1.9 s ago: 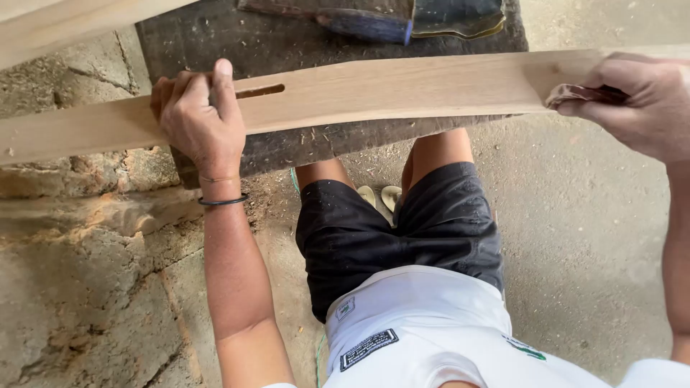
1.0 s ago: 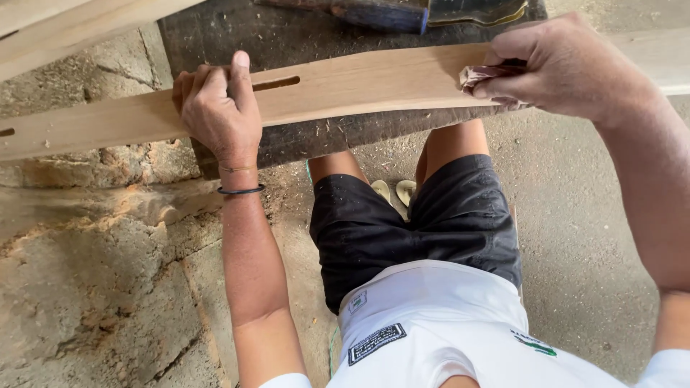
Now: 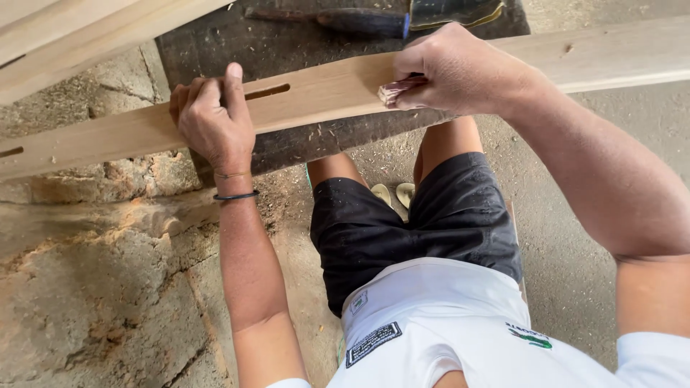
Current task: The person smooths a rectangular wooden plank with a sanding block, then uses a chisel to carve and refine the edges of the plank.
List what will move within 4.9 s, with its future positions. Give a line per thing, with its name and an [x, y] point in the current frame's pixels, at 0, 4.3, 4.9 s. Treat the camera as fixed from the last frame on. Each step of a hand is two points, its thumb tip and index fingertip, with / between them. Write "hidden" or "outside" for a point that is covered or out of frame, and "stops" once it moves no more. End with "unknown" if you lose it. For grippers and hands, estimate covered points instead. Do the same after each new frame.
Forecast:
long slotted wooden plank: [347, 88] [362, 89] [328, 97]
folded red sandpaper: [400, 91] [651, 63] [387, 101]
right hand: [391, 101]/[420, 88] [635, 76]/[629, 60] [390, 108]/[395, 102]

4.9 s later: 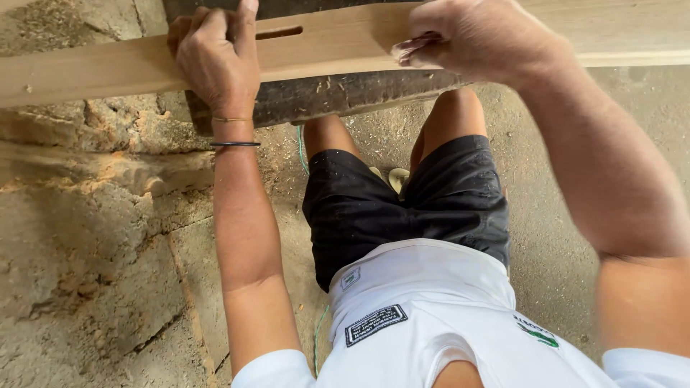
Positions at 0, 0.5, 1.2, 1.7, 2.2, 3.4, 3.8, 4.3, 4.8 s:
long slotted wooden plank: [350, 39] [348, 39] [357, 37] [354, 33] [311, 43] [304, 51] [293, 57] [279, 61] [239, 76]
folded red sandpaper: [413, 48] [447, 41] [524, 39] [427, 40] [397, 39] [358, 52] [340, 57] [346, 55] [256, 79]
left hand: outside/[245, 29] outside/[245, 32] outside/[246, 28] outside/[245, 30] [175, 13]/[172, 18] [231, 22]/[232, 52] [228, 22]/[233, 51] [157, 53]/[173, 90] [99, 60]/[96, 57]
right hand: [415, 57]/[422, 50] [446, 60]/[428, 40] [511, 61]/[502, 35] [416, 57]/[416, 41] [386, 51]/[404, 35] [349, 61]/[370, 53] [330, 67]/[357, 59] [333, 66]/[361, 54] [246, 90]/[261, 81]

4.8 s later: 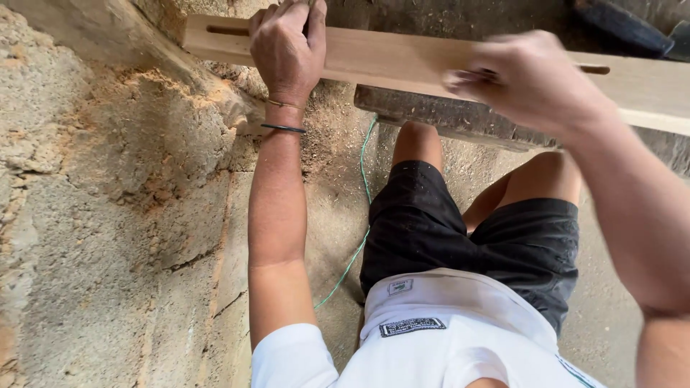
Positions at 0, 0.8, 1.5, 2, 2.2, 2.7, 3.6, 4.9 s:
long slotted wooden plank: [431, 67] [507, 77] [488, 68] [410, 68] [414, 67] [391, 64] [394, 66] [368, 63]
folded red sandpaper: [467, 80] [382, 68] [351, 60] [219, 43] [249, 51] [186, 41] [182, 41] [389, 74]
left hand: [325, 2]/outside [326, 5]/[321, 8] [163, 12]/[185, 8] [151, 35]/[181, 13] [174, 39]/[191, 16] [179, 33]/[190, 24] [177, 39]/[194, 24] [175, 41]/[196, 29]
right hand: [451, 85]/[469, 83] [367, 73]/[385, 69] [340, 70]/[350, 63] [216, 56]/[232, 45] [244, 65]/[255, 59] [190, 47]/[186, 49] [193, 58]/[201, 46] [382, 86]/[410, 86]

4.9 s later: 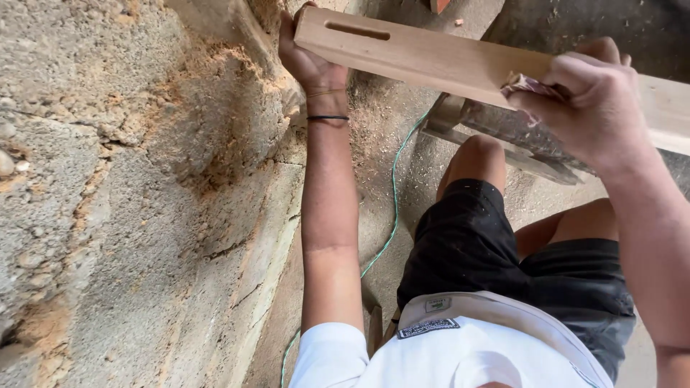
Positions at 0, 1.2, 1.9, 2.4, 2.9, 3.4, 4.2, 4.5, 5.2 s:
long slotted wooden plank: [485, 73] outside outside outside outside outside outside outside outside
folded red sandpaper: [530, 91] outside outside outside outside outside outside outside [620, 154]
left hand: [279, 18]/[305, 8] [608, 40]/[553, 66] [688, 131]/[664, 70] outside outside [669, 182]/[666, 125] [557, 143]/[533, 87] [476, 95]/[452, 65] [378, 33]/[409, 44]
right hand: [515, 102]/[556, 107] [677, 130]/outside outside unknown

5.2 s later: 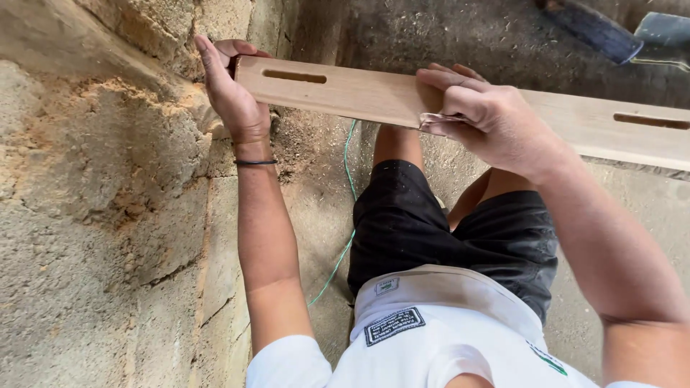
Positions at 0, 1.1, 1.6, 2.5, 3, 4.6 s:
long slotted wooden plank: [550, 121] [428, 116] [425, 114] [472, 123] [491, 117] [578, 127]
folded red sandpaper: [440, 122] [294, 101] [278, 99] [354, 115] [266, 97] [504, 133]
left hand: [197, 46]/[247, 49] [194, 68]/[225, 55] [205, 64]/[223, 51] [207, 68]/[234, 53] [222, 58]/[237, 50] [216, 44]/[231, 38]
right hand: [430, 126]/[460, 124] [279, 112]/[301, 102] [269, 110]/[284, 101] [341, 120]/[371, 120] [257, 95]/[275, 92] [487, 132]/[516, 133]

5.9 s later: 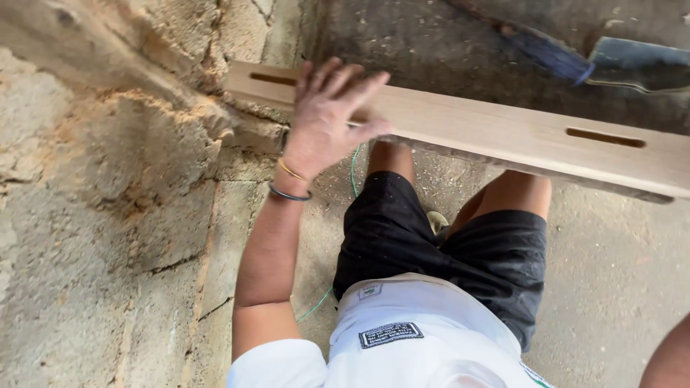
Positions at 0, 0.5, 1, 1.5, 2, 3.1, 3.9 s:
long slotted wooden plank: [507, 135] [452, 133] [407, 131] [408, 128] [349, 124] [359, 133] [532, 117]
folded red sandpaper: hidden hidden [544, 159] [450, 147] [420, 142] [360, 46] [379, 45]
left hand: [389, 129]/[383, 76] [281, 119]/[273, 73] [235, 84]/[246, 83] [230, 79]/[242, 82] [186, 90]/[223, 86] [240, 113]/[221, 90] [272, 126]/[261, 116]

